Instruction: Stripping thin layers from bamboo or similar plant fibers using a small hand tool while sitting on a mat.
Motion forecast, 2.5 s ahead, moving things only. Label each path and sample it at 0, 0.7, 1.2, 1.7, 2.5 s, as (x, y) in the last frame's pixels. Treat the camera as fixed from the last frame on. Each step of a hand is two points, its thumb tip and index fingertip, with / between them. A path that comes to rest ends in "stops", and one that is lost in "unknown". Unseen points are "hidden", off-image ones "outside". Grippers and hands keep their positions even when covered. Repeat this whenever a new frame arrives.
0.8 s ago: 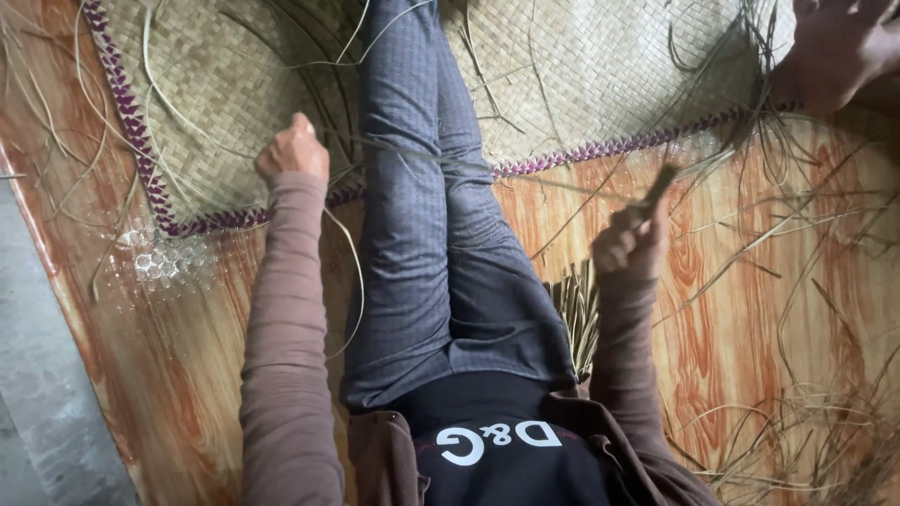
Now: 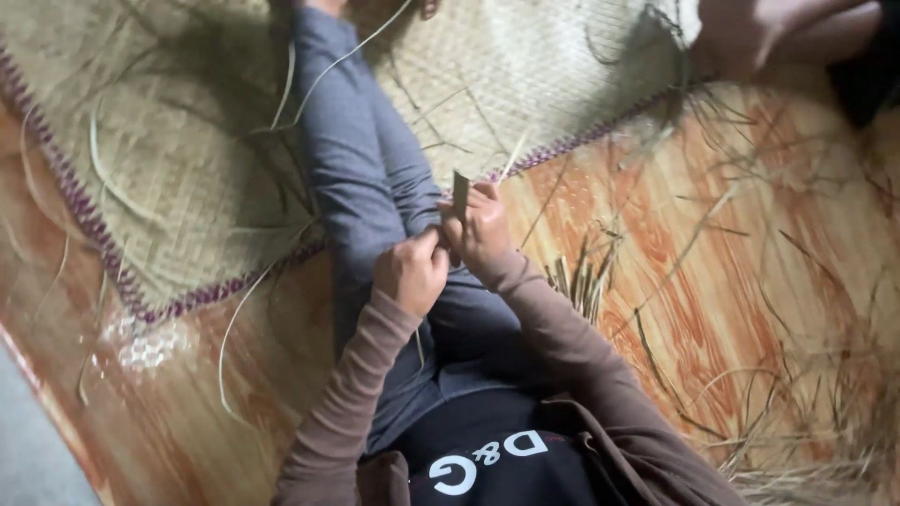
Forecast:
flat bamboo scraping tool: (460, 201) (501, 176) (549, 164) (443, 257) (483, 208)
long pale fiber strip: (444, 239) (417, 309) (246, 308) (417, 268) (313, 294)
left hand: (438, 249)/(437, 248) (370, 398)/(382, 402) (193, 493)/(204, 473) (412, 291)/(416, 298) (220, 357)/(243, 366)
right hand: (439, 209)/(441, 218) (493, 157)/(489, 184) (537, 160)/(531, 184) (410, 276)/(427, 292) (452, 205)/(445, 205)

